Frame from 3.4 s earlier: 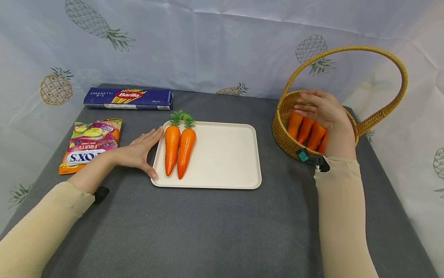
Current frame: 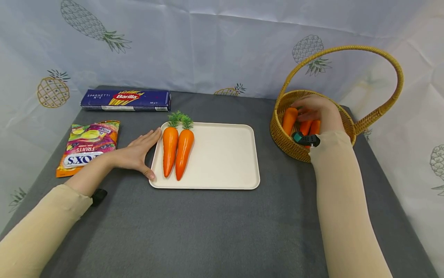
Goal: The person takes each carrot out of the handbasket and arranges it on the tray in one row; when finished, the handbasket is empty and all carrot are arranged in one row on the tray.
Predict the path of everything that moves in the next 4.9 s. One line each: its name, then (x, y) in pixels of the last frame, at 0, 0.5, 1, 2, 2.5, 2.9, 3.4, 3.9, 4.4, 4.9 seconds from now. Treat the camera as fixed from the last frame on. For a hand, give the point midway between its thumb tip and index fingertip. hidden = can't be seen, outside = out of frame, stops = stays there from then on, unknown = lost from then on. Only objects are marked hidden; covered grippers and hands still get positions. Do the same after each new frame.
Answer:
light orange toy carrot: (289, 122) (288, 122) (288, 122) (290, 120) (295, 115) (298, 108) (292, 118) (279, 127) (266, 129) (254, 128)
right hand: (291, 104) (291, 106) (289, 108) (291, 108) (300, 99) (305, 91) (295, 98) (280, 106) (268, 108) (257, 107)

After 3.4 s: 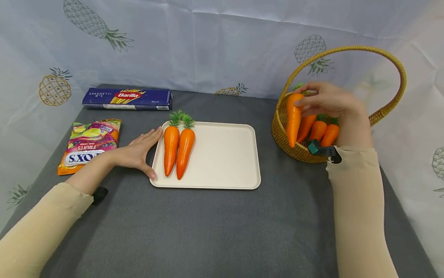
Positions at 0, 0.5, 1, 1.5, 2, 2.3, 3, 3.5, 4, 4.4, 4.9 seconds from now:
light orange toy carrot: (293, 118) (281, 127) (268, 129) (256, 128) (243, 131) (238, 131) (222, 137) (213, 143) (206, 148) (203, 150) (199, 154)
right hand: (297, 98) (282, 106) (269, 108) (259, 107) (246, 110) (240, 111) (224, 118) (213, 124) (205, 129) (202, 131) (197, 136)

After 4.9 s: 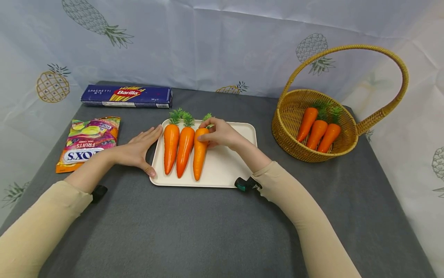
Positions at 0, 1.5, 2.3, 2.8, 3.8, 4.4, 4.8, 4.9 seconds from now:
right hand: (198, 134) (198, 132) (201, 129) (204, 122) (223, 96) (242, 83) (259, 76) (263, 75)

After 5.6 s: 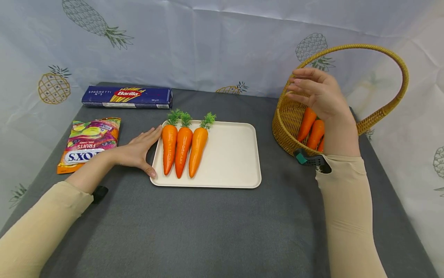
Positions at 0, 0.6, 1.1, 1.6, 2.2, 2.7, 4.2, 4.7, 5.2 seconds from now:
right hand: (298, 74) (317, 77) (319, 84) (319, 89) (321, 95) (315, 98) (307, 108) (308, 107) (312, 100)

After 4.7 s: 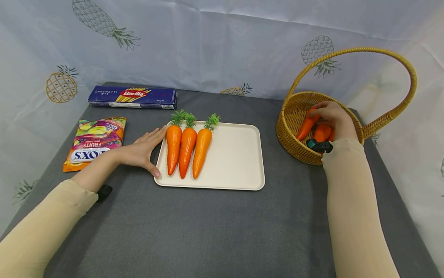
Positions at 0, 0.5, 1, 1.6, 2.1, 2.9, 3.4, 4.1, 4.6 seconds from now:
dark orange toy carrot: (308, 124) (312, 119) (317, 109) (303, 111) (292, 119) (277, 125) (266, 128) (252, 134) (244, 138)
right hand: (313, 109) (318, 103) (324, 92) (310, 89) (298, 97) (279, 104) (267, 108) (252, 114) (244, 119)

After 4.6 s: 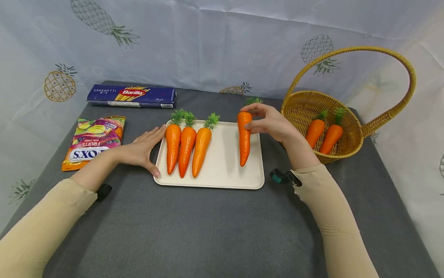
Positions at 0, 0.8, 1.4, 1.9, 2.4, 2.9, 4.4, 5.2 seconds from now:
dark orange toy carrot: (244, 137) (228, 144) (220, 150) (216, 152) stops
right hand: (244, 117) (226, 125) (217, 132) (214, 135) (213, 135) (213, 134) (225, 125) (244, 108)

